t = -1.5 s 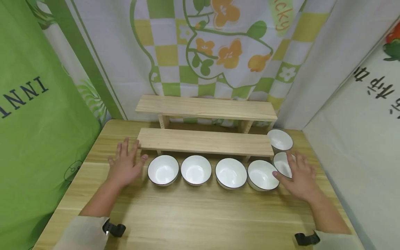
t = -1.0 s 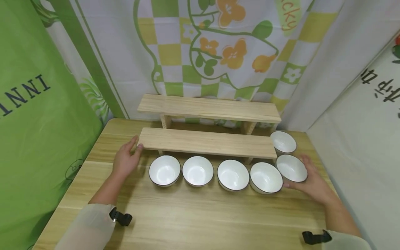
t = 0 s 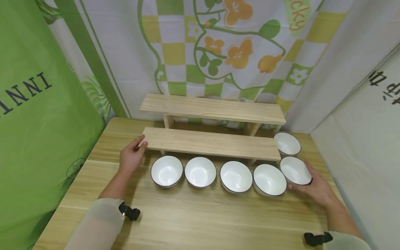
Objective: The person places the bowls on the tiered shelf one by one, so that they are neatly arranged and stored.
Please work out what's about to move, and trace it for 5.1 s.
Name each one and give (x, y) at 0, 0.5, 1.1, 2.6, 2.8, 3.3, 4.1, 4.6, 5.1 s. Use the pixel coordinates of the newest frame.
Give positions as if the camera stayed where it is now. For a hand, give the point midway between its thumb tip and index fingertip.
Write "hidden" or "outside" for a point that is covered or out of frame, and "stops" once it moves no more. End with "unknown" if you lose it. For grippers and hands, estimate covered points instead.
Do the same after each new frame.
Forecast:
white bowl with dark rim: (296, 172) (296, 172) (304, 167) (289, 146) (285, 143) (274, 136) (256, 124) (244, 117) (232, 112)
right hand: (299, 170) (301, 171) (308, 165) (291, 146) (290, 143) (280, 136) (262, 123) (250, 116) (238, 111)

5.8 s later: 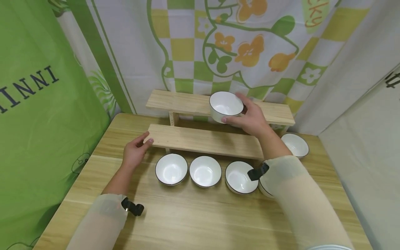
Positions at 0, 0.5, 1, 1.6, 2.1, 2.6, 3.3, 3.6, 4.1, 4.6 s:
white bowl with dark rim: (226, 106) (217, 102) (208, 100) (201, 99) (195, 97) (190, 95) stops
right hand: (232, 106) (224, 102) (215, 101) (207, 99) (202, 96) (198, 94) (208, 97) (215, 98) (224, 102) (233, 105)

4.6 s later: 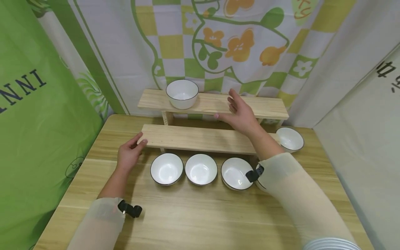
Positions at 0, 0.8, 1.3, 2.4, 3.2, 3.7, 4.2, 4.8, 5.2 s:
white bowl with dark rim: (260, 183) (260, 183) (260, 183) (260, 183) (260, 183) (260, 183) (260, 183) (260, 183) (276, 178)
right hand: (225, 102) (235, 110) (245, 114) (260, 136) (270, 151) (273, 161) (275, 167) (274, 172) (276, 175)

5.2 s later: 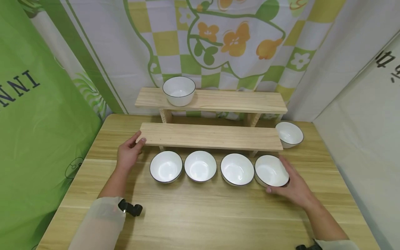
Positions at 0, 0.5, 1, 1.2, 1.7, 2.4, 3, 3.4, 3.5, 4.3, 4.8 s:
white bowl with dark rim: (272, 172) (272, 172) (272, 171) (274, 171) (276, 167) (275, 159) (270, 149) (264, 141) (262, 139) (252, 127) (244, 120)
right hand: (275, 170) (276, 170) (277, 170) (278, 170) (281, 166) (281, 158) (275, 149) (269, 141) (268, 139) (258, 127) (250, 119)

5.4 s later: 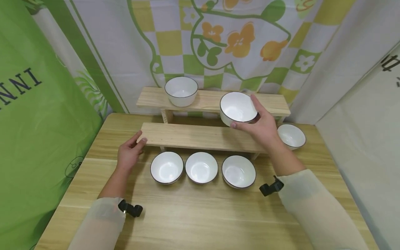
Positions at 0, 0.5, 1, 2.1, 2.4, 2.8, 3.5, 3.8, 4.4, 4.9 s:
white bowl with dark rim: (238, 109) (232, 102) (224, 99) (217, 93) stops
right hand: (244, 109) (237, 102) (230, 98) (224, 90) (226, 91) (233, 94) (252, 97) (259, 97) (272, 98) (287, 101)

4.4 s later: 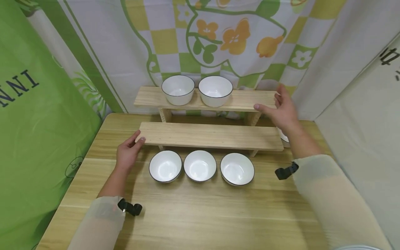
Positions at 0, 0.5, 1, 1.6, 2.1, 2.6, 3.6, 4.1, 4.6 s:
white bowl with dark rim: (284, 137) (284, 137) (284, 137) (284, 137) (284, 137) (290, 132) (295, 131) (304, 128) (306, 124)
right hand: (270, 95) (285, 97) (293, 109) (296, 120) (294, 129) (296, 133) (301, 133) (312, 130) (315, 125)

